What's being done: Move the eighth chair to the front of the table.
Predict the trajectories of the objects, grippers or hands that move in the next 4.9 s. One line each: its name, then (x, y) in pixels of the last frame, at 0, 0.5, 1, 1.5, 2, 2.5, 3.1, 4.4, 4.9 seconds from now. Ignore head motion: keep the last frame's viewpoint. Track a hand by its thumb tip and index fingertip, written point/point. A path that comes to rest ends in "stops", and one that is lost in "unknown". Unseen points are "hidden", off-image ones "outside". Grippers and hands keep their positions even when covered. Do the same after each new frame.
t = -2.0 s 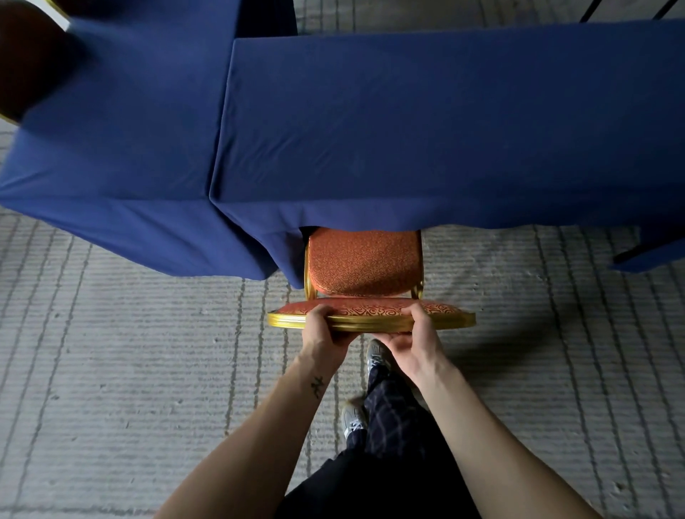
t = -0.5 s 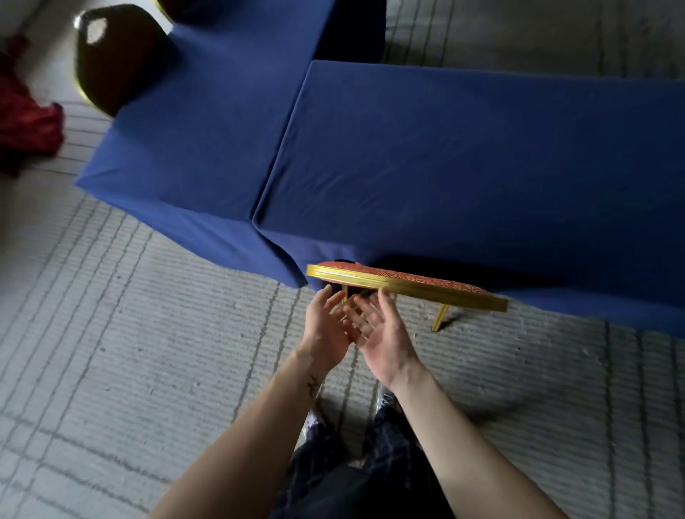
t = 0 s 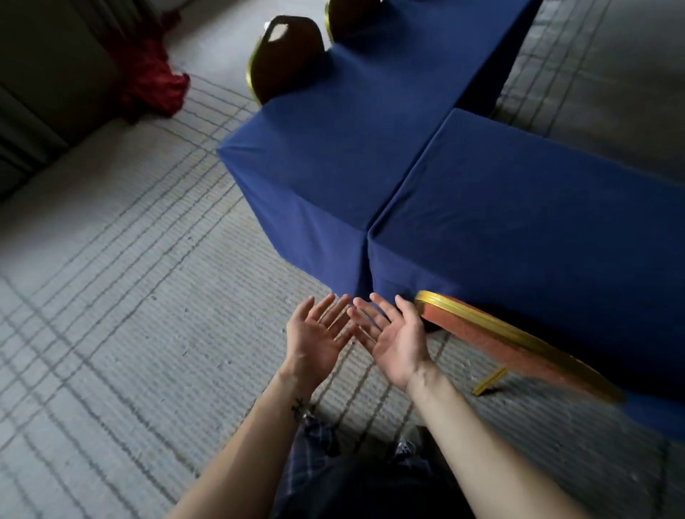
left hand: (316, 302)/(337, 300) (147, 268)/(177, 261) (97, 214)/(125, 211) (40, 136)/(69, 137) (19, 54)/(45, 57) outside outside outside outside
right hand: (395, 299)/(370, 298) (226, 245)/(214, 252) (176, 183)/(168, 194) (114, 113)/(108, 126) (79, 35)/(75, 47) outside/(123, 0) outside outside outside

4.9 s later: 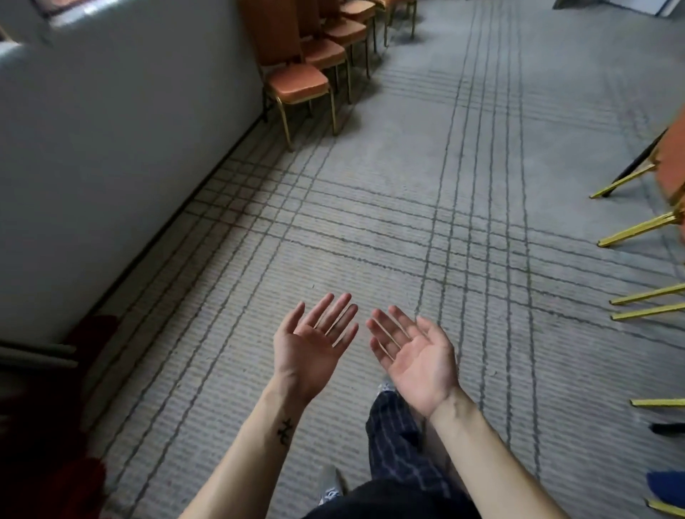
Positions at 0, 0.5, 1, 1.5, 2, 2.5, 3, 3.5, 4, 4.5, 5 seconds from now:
left hand: (311, 304)/(337, 299) (302, 165)/(318, 168) (278, 82)/(291, 90) (265, 36)/(276, 44) (235, 14)/(245, 21) outside outside outside outside outside outside
right hand: (412, 320)/(388, 313) (376, 158)/(358, 160) (335, 80)/(324, 85) (314, 42)/(305, 48) (275, 9)/(267, 15) outside outside outside outside outside outside

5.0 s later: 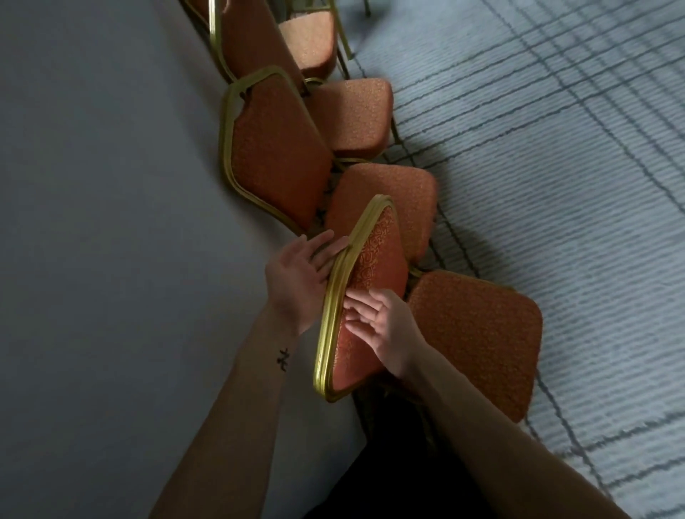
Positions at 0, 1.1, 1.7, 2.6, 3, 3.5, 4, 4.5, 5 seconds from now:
orange banquet chair with gold frame: (396, 310) (518, 346) (515, 343) (555, 328) (572, 333) (603, 376) (579, 393) (573, 391) (575, 387)
left hand: (306, 241)/(332, 239) (673, 315)/outside outside outside outside outside outside outside outside
right hand: (366, 304)/(352, 295) (660, 369)/(667, 376) outside outside outside outside outside outside outside

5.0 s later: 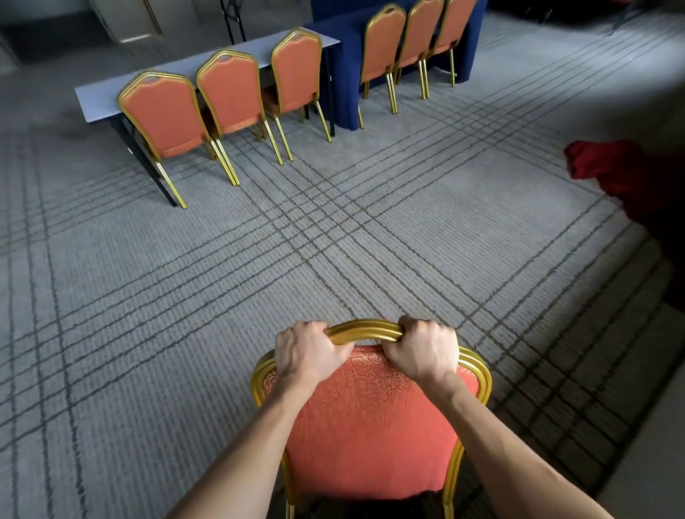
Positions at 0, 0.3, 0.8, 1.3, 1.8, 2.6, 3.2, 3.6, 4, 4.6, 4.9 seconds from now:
orange banquet chair with gold frame: (371, 423) (382, 342) (379, 205) (379, 120) (412, 78) (437, 21) outside outside outside outside outside
left hand: (355, 338)/(327, 341) (367, 283)/(338, 293) (369, 180)/(347, 175) (377, 103)/(361, 97) (408, 57)/(393, 52) (437, 9)/(427, 5) outside outside outside outside outside
right hand: (384, 333)/(403, 337) (397, 281)/(412, 285) (399, 175)/(417, 173) (407, 99)/(418, 102) (435, 55)/(446, 54) (458, 6)/(464, 7) outside outside outside outside outside

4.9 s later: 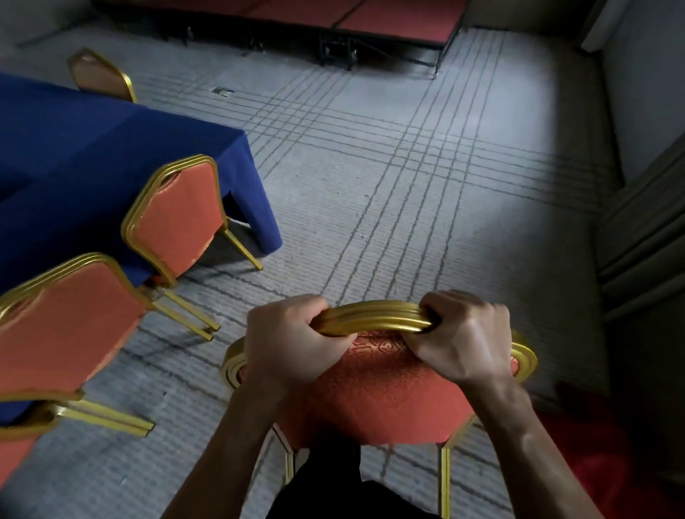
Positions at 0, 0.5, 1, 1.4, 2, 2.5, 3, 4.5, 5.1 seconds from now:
orange banquet chair with gold frame: (375, 387) (370, 151) (385, 62) (352, 31) outside outside outside outside outside
left hand: (347, 326)/(310, 332) (362, 136)/(338, 135) (373, 54)/(356, 61) (339, 29)/(328, 35) outside outside outside outside outside
right hand: (412, 330)/(436, 329) (401, 142)/(415, 138) (398, 55)/(408, 58) (361, 26)/(370, 29) outside outside outside outside outside

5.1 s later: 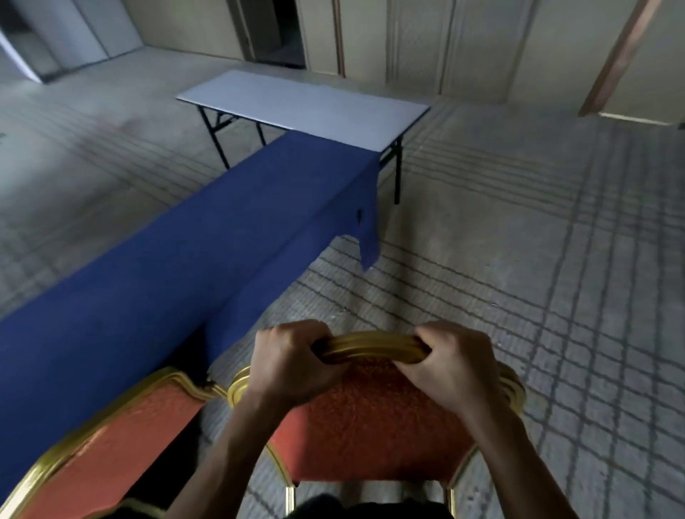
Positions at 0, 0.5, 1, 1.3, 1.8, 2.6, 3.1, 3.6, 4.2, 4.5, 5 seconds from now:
orange banquet chair with gold frame: (372, 423) (296, 302) (217, 244) (209, 254) (245, 280) (292, 309) (286, 320) (271, 316) (235, 294) (236, 292) (247, 294)
left hand: (349, 353)/(320, 355) (265, 285)/(242, 289) (195, 244)/(179, 249) (200, 258)/(179, 262) (258, 286)/(245, 289) (300, 330)/(297, 328) (271, 337)/(285, 339) (259, 332)/(262, 329) (215, 293)/(216, 296) (210, 294)/(219, 292) (201, 309)/(211, 307)
right hand: (395, 346)/(422, 357) (296, 261)/(316, 258) (221, 218)/(234, 214) (217, 236)/(225, 231) (263, 279)/(262, 274) (333, 309)/(325, 308) (305, 297)/(303, 310) (290, 299)/(289, 301) (238, 271)/(239, 274) (236, 265)/(237, 274) (233, 281)/(226, 290)

